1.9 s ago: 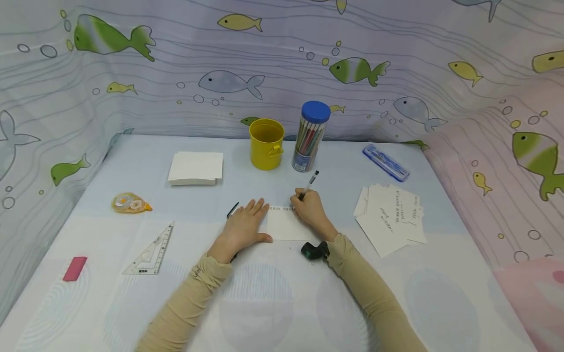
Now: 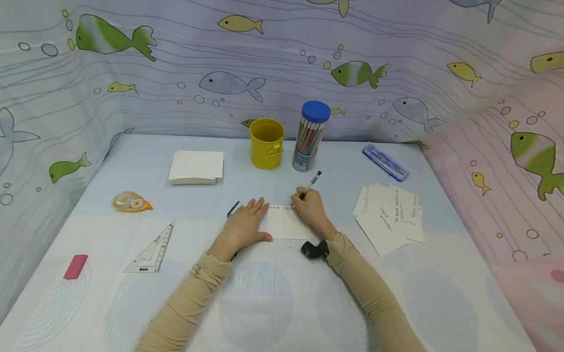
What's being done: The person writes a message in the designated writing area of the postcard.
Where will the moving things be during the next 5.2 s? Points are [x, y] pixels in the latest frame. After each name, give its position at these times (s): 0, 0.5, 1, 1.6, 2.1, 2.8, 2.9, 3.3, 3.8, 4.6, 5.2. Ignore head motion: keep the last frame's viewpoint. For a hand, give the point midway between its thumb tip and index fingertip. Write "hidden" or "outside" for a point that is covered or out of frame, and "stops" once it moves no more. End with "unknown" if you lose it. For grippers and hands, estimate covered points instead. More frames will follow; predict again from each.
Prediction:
black pen with clear barrel: [308, 189] [311, 189] [308, 189] [308, 188] [311, 188] [311, 190] [308, 190] [306, 191] [306, 190] [313, 189] [326, 188]

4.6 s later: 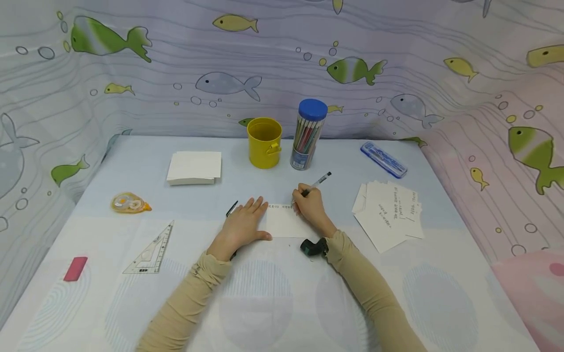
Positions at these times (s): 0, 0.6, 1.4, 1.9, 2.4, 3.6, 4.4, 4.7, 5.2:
black pen with clear barrel: [311, 188] [324, 186] [332, 188] [333, 189] [334, 190] [327, 189] [319, 194] [319, 193] [314, 194]
pen cap with black clip: [232, 208] [232, 208] [234, 205] [234, 207] [251, 203] [276, 192] [279, 192] [280, 191] [283, 194]
left hand: [263, 221] [264, 218] [231, 206] [228, 209] [247, 205] [274, 191] [276, 192] stops
right hand: [293, 198] [301, 191] [308, 187] [308, 187] [308, 187] [302, 189] [296, 189] [296, 191] [291, 194]

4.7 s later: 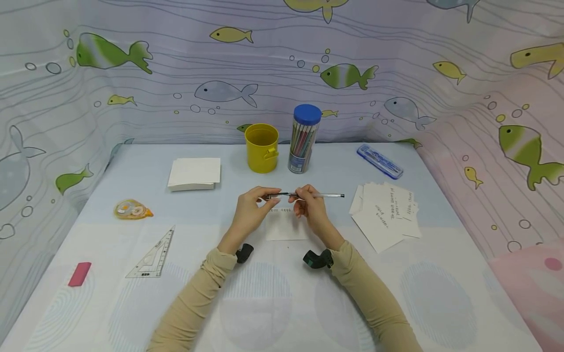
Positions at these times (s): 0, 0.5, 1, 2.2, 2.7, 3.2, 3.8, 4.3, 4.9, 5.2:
black pen with clear barrel: [316, 195] [311, 196] [306, 195] [306, 196] [307, 197] [310, 196] [305, 193] [304, 195] [308, 193] [315, 191]
pen cap with black clip: [278, 194] [281, 196] [281, 197] [280, 195] [282, 196] [284, 196] [277, 193] [277, 195] [282, 194] [289, 189]
left hand: [274, 195] [276, 196] [277, 198] [273, 194] [276, 196] [279, 197] [271, 192] [269, 195] [262, 191] [258, 189]

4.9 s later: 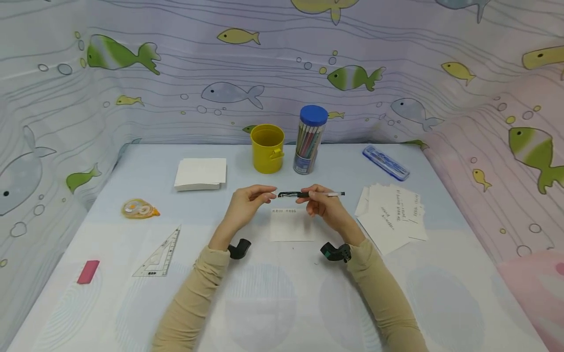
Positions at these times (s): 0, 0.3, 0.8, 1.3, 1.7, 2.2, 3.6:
black pen with clear barrel: [314, 195] [321, 192] [342, 194] [343, 195] [336, 200] [330, 208] [328, 210]
pen cap with black clip: [287, 195] [294, 190] [318, 188] [321, 188] [322, 189] stops
left hand: [268, 192] [264, 190] [251, 187] [253, 191] [253, 199] [254, 205] [252, 213]
right hand: [299, 193] [308, 189] [328, 189] [328, 188] [321, 197] [318, 209] [319, 218]

